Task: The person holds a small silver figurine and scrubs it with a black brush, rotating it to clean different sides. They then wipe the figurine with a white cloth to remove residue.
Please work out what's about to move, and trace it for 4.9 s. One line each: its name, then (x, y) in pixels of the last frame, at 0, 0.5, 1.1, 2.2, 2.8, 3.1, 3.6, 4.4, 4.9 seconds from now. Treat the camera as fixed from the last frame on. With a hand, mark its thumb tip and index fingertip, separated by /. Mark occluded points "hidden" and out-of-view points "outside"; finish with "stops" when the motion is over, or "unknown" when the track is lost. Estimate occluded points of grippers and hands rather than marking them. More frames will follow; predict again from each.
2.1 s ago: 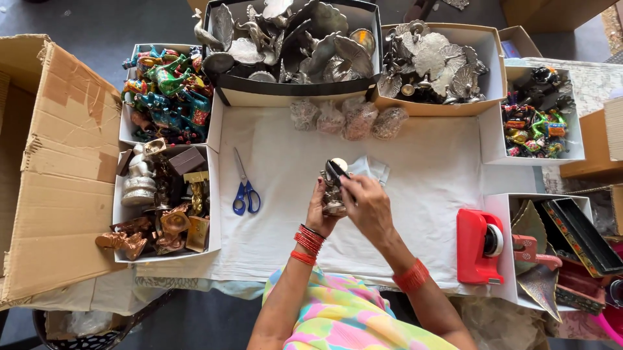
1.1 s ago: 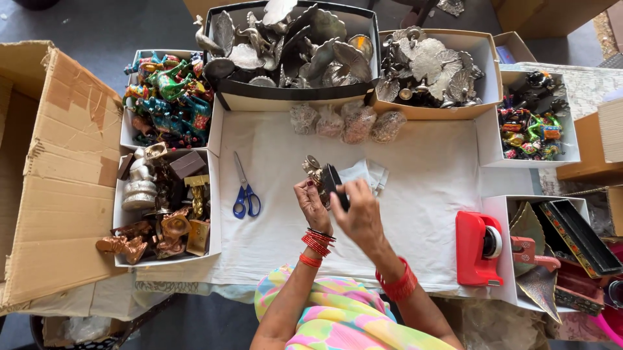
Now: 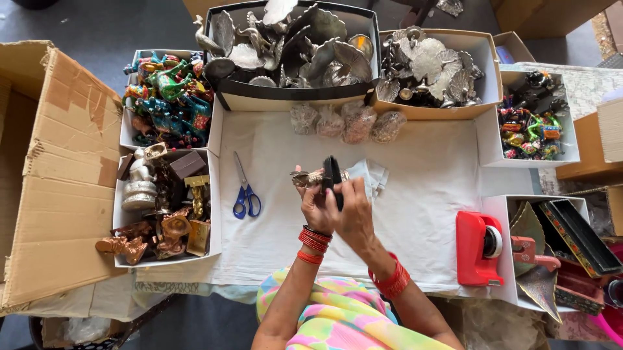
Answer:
small silver figurine: (313, 179) (317, 176) (318, 176) (328, 183) (320, 173) (318, 170) (324, 172) (321, 169) (328, 175)
black brush: (333, 180) (330, 188) (340, 167) (344, 164) (356, 169) (351, 176) (355, 162) (350, 178) (361, 166)
left hand: (315, 185)/(301, 166) (311, 180)/(302, 166) (322, 184)/(302, 166) (333, 182)/(318, 161) (340, 178)/(300, 151) (340, 176)/(301, 150) (343, 179)/(308, 151) (340, 175)/(304, 148) (344, 185)/(310, 149)
right hand: (329, 193)/(338, 190) (328, 200)/(338, 196) (341, 183)/(349, 183) (348, 182)/(353, 176) (355, 181)/(363, 177) (351, 187)/(358, 183) (353, 174)/(360, 169) (350, 190)/(357, 184) (367, 179)/(371, 173)

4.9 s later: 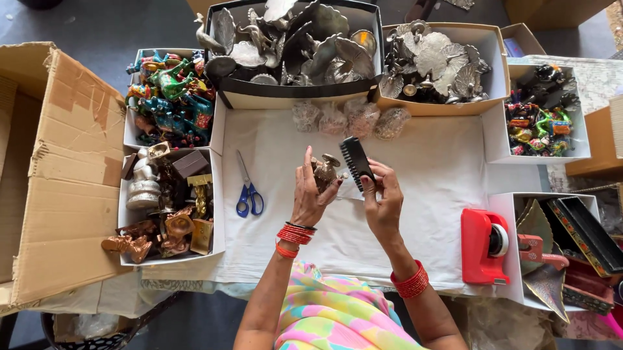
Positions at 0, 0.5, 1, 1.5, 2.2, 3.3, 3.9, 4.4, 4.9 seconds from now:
small silver figurine: (325, 173) (335, 193) (344, 194) (348, 198) (342, 195) (339, 191) (350, 188) stops
black brush: (357, 163) (360, 177) (358, 162) (366, 177) (356, 170) (391, 164) (363, 167) (374, 176) (369, 175)
left hand: (342, 182)/(307, 147) (350, 191)/(322, 151) (350, 182)/(335, 159) (333, 175)/(346, 170) (330, 169)/(346, 170) (354, 198)/(335, 174) (351, 200)/(344, 175) (352, 201)/(348, 175) (347, 196)/(346, 170)
right hand: (364, 176)/(368, 170) (371, 189)/(374, 173) (370, 182)/(372, 168) (371, 194)/(378, 187) (363, 187)/(366, 179) (395, 181)/(404, 161) (370, 183)/(373, 168) (379, 192)/(382, 178) (373, 190)/(376, 177)

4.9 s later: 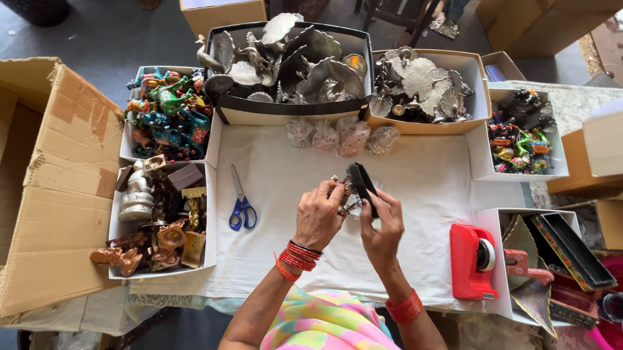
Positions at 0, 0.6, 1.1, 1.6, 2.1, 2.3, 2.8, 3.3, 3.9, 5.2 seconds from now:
small silver figurine: (345, 196) (345, 197) (343, 189) (339, 195) (341, 200) (346, 207) (332, 205) (333, 215) (341, 216) (328, 194)
black brush: (363, 188) (364, 191) (371, 198) (360, 188) (355, 200) (356, 203) (382, 190) (355, 193) (358, 194) (349, 192)
left hand: (342, 208)/(341, 183) (340, 207)/(341, 185) (339, 201)/(341, 183) (345, 204)/(348, 195) (349, 213)/(355, 210) (348, 218)/(352, 219) (318, 198)/(319, 192) (326, 202)/(343, 196) (331, 198)/(338, 196) (312, 177)/(315, 172)
right hand: (367, 201)/(370, 190) (370, 204)/(372, 194) (377, 206)/(380, 194) (373, 199)/(371, 186) (368, 207)/(363, 196) (372, 217)/(367, 206) (396, 199)/(390, 190) (364, 202)/(361, 195) (364, 208)/(365, 194) (352, 210)/(355, 198)

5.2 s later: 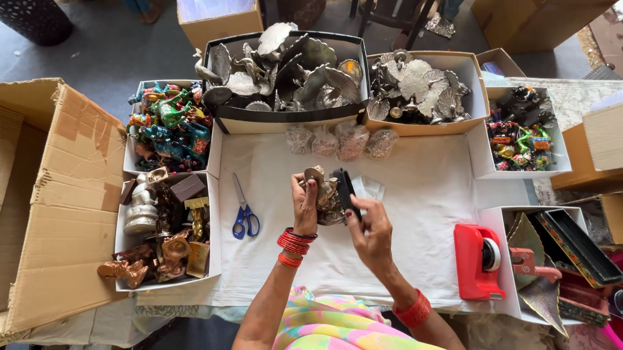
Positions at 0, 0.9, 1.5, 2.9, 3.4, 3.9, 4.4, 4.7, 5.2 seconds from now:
black brush: (347, 194) (346, 182) (348, 204) (343, 197) (344, 196) (347, 195) (345, 195) (361, 190) (351, 192)
left hand: (309, 181)/(312, 176) (340, 196)/(322, 182) (336, 193)/(312, 176) (338, 192)/(306, 186) (344, 197)/(311, 187) (348, 206)/(315, 186) (332, 192)/(314, 180) (321, 189)/(295, 170) (325, 194)/(301, 171)
right hand: (350, 212)/(352, 200) (353, 198)/(355, 184) (353, 218)/(353, 206) (344, 210)/(345, 200) (352, 205)/(351, 197) (359, 202)/(355, 196) (350, 207)/(346, 200) (360, 206)/(358, 197) (353, 207)/(356, 201)

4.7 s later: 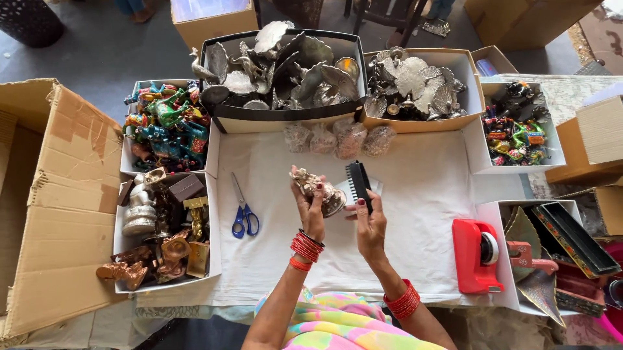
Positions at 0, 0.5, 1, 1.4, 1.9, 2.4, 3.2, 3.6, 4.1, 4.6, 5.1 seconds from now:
small silver figurine: (319, 192) (323, 192) (316, 192) (320, 193) (323, 196) (333, 197) (337, 200) (332, 198) (333, 195) (324, 191) (318, 189)
black brush: (359, 187) (349, 189) (341, 201) (344, 200) (346, 199) (351, 186) (353, 185) (352, 185) (347, 182) (344, 184) (337, 197)
left hand: (320, 186)/(293, 168) (324, 191)/(299, 169) (315, 188)/(306, 174) (318, 187)/(311, 177) (316, 187)/(316, 179) (327, 189)/(328, 184) (332, 189)/(335, 187) (324, 186)/(327, 174) (323, 186)/(326, 178) (324, 187)/(320, 182) (323, 189)/(314, 184)
right hand: (359, 203)/(356, 193) (351, 203)/(354, 198) (344, 217)/(348, 208) (347, 218)/(349, 213) (348, 217)/(352, 208) (352, 201)/(353, 197) (357, 199)/(358, 197) (354, 198)/(356, 196) (356, 190)/(356, 191) (340, 200)/(348, 191) (337, 216)/(349, 186)

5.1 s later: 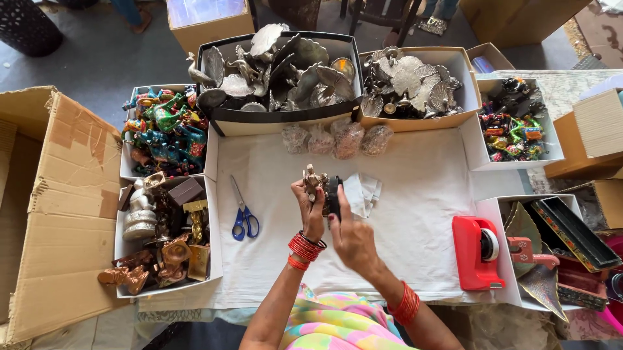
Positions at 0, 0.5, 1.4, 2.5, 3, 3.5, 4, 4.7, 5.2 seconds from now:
small silver figurine: (315, 189) (316, 189) (323, 194) (325, 182) (328, 180) (334, 174) (339, 184) stops
black brush: (334, 196) (337, 188) (338, 178) (341, 175) (347, 185) (353, 172) (362, 183) (361, 183) (361, 190)
left hand: (320, 188)/(311, 183) (328, 195)/(310, 180) (336, 208)/(313, 186) (325, 183)/(314, 168) (327, 178)/(322, 167) (341, 178)/(328, 168) (324, 174)/(332, 164) (321, 177)/(336, 172) (325, 177)/(330, 165)
right hand: (334, 215)/(346, 184) (341, 202)/(349, 175) (346, 198)/(348, 168) (346, 192)/(351, 165) (352, 201)/(356, 174) (355, 190)/(362, 165) (367, 201)/(370, 178) (369, 184)/(362, 171) (367, 200)/(366, 181)

